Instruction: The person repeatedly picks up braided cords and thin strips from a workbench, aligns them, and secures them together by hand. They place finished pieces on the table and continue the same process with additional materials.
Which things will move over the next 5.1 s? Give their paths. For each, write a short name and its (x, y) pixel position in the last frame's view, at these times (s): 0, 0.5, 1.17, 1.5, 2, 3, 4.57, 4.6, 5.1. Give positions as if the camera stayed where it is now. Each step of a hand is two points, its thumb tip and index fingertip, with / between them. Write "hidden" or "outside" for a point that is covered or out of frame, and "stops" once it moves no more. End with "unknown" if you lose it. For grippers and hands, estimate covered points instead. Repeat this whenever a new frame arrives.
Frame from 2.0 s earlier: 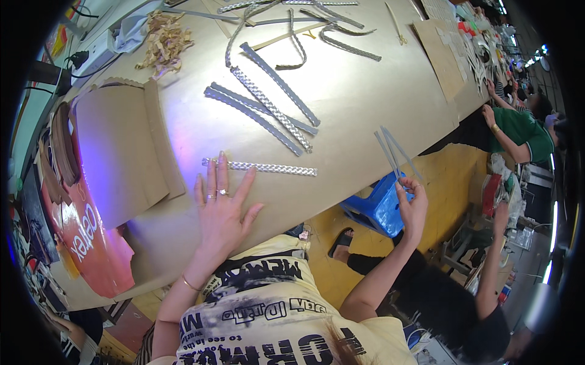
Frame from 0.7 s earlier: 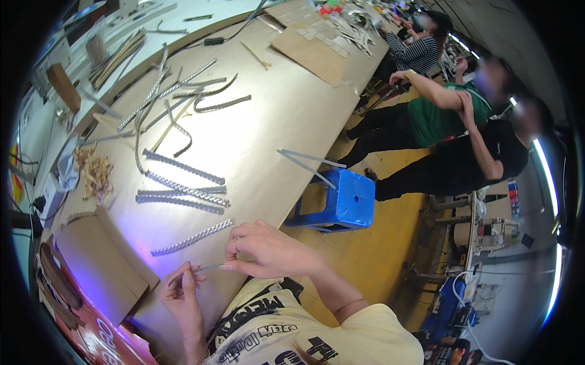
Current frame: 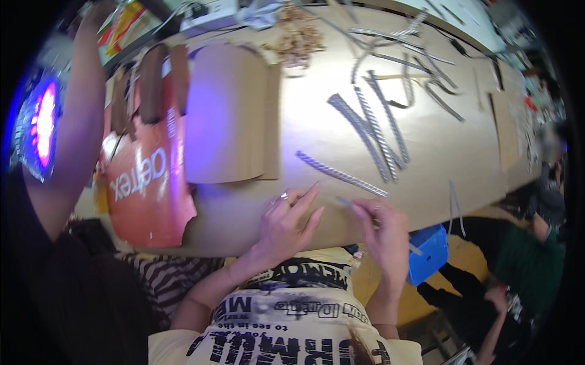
thin gray strip: (377, 223) (339, 175) (333, 173) (333, 172) (334, 174) (340, 178) stops
left hand: (313, 210)/(315, 189) (305, 190)/(309, 166) (304, 191)/(300, 163) (305, 191)/(299, 160) (296, 194)/(300, 157) (290, 193)/(300, 156) (298, 199)/(326, 173) (298, 200)/(327, 174) (303, 196)/(325, 172)
right hand: (357, 207)/(358, 201) (318, 165)/(321, 167) (315, 159)/(317, 166) (315, 159)/(318, 166) (315, 162)/(320, 168) (326, 167)/(330, 175) (339, 176)/(345, 185) (339, 178)/(345, 187) (356, 182)/(360, 193)

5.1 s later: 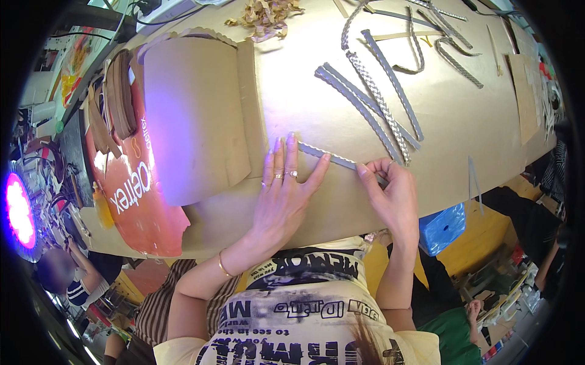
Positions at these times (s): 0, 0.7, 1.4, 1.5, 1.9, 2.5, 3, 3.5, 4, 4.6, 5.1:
left hand: (303, 184)/(325, 156) (330, 196)/(340, 160) (331, 199)/(346, 163) (331, 201)/(349, 166) (344, 204)/(361, 168) (347, 208)/(358, 169) (351, 211)/(365, 172) (358, 216)/(371, 176) (366, 214)/(380, 179) unknown
right hand: (362, 166)/(367, 176) (358, 165)/(364, 173) (376, 174)/(378, 180) (376, 174)/(378, 179) (375, 173)/(382, 179) (386, 183)/(389, 186) (384, 180)/(388, 184) (393, 185)/(394, 188) (393, 184)/(394, 187) (394, 184)/(395, 189) (392, 185)/(397, 185)

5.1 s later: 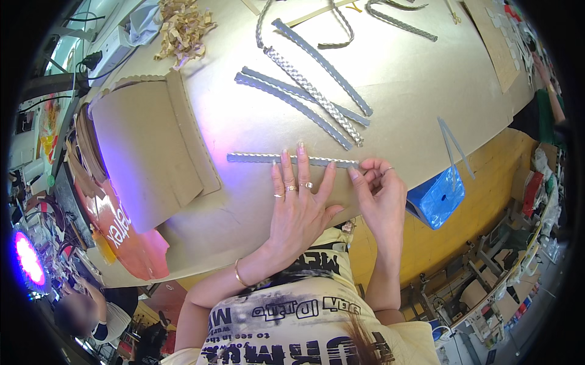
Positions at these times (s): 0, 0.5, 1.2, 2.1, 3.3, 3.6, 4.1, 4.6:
silver braided cord: (293, 158) (293, 158) (293, 158) (294, 157) (284, 131) (287, 100) stops
thin gray strip: (293, 161) (293, 161) (293, 161) (294, 159) (284, 131) (287, 100) stops
left hand: (339, 206)/(329, 161) (339, 207)/(331, 162) (339, 207)/(334, 163) (300, 189)/(281, 148) (274, 179)/(234, 151) (275, 178)/(245, 149) (278, 178)/(259, 148) (279, 181)/(263, 149)
right hand: (354, 169)/(362, 168) (350, 171)/(354, 174) (359, 164)/(362, 169) (335, 177)/(348, 154) (317, 161)/(325, 152) (364, 116)/(379, 107) (411, 120)/(395, 121) (414, 118)/(404, 120)

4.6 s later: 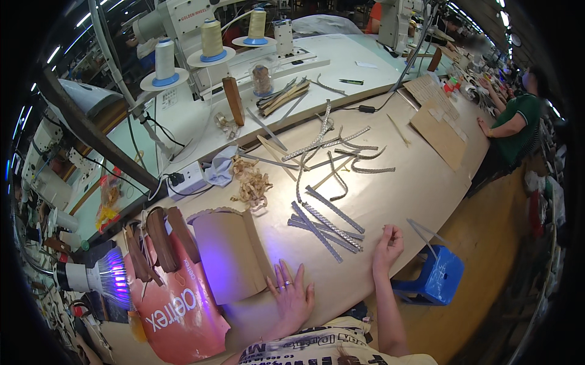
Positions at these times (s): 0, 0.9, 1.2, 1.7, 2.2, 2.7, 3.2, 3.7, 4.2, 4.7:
silver braided cord: (336, 141) (346, 132) (348, 125) (305, 177) (236, 219) (232, 259) (313, 269) (320, 268) stops
thin gray strip: (428, 230) (428, 230) (428, 230) (428, 230) (428, 230) (428, 230) (428, 230) (421, 228) (427, 227) (427, 195)
left hand: (312, 286)/(299, 266) (312, 287)/(307, 276) outside unknown
right hand: (390, 225)/(385, 228) (374, 105)/(378, 106) (381, 119)/(387, 119) (354, 225)/(369, 211) (301, 248)/(311, 232) (295, 272)/(295, 255) (337, 283)/(343, 279) (413, 234)/(418, 232) (431, 225)/(438, 229) (450, 211)/(449, 216)

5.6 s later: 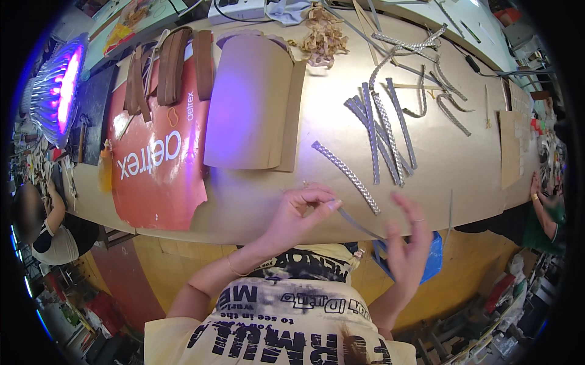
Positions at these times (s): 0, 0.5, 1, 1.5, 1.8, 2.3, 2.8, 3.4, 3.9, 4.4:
silver braided cord: (372, 133) (374, 128) (394, 134) stops
thin gray strip: (372, 133) (374, 128) (394, 134) stops
silver braided cord: (350, 174) (350, 174) (352, 177) (355, 189) (354, 193) (351, 190) (353, 190) (361, 193) stops
thin gray strip: (363, 228) (408, 233) (400, 230) (372, 213) (356, 194) (354, 192) (354, 193) (363, 198) stops
left hand: (335, 204)/(339, 203) (383, 166)/(374, 151) (329, 191)/(335, 160) (332, 217)/(334, 185) (327, 210)/(326, 177) unknown
right hand: (387, 212)/(395, 201) (402, 224)/(397, 225) (389, 217)/(388, 217) (357, 199)/(358, 202) (345, 178)/(346, 184) (343, 177)/(344, 184) (341, 179)/(345, 184) (353, 184)/(355, 192) stops

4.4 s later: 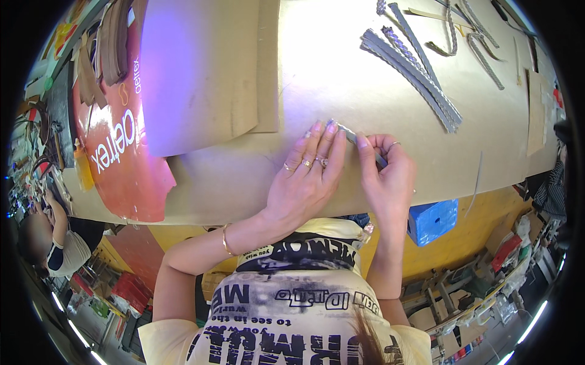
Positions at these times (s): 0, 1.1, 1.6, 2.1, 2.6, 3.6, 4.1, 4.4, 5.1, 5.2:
silver braided cord: (375, 153) (369, 155) (372, 150) (339, 127) (345, 132) (368, 130) (365, 137) (363, 132) stops
thin gray strip: (377, 157) (370, 158) (372, 153) (339, 129) (346, 135) (367, 133) (371, 136) (365, 135) stops
left hand: (330, 166)/(335, 132) (322, 166)/(338, 139) (328, 166)/(364, 147) (311, 160)/(324, 125) (308, 166)/(343, 139) (340, 170)/(362, 142) (356, 170)/(362, 125) (355, 170)/(359, 128) (352, 180)/(358, 128) (349, 180)/(357, 130)
right hand: (362, 138)/(366, 146) (378, 159)/(378, 168) (373, 153)/(376, 160) (344, 132)/(350, 137) (373, 145)/(376, 154) (381, 144)/(383, 160) (387, 146)/(403, 150) (365, 137)/(387, 128) (363, 125)/(366, 139) (362, 125)/(364, 140)

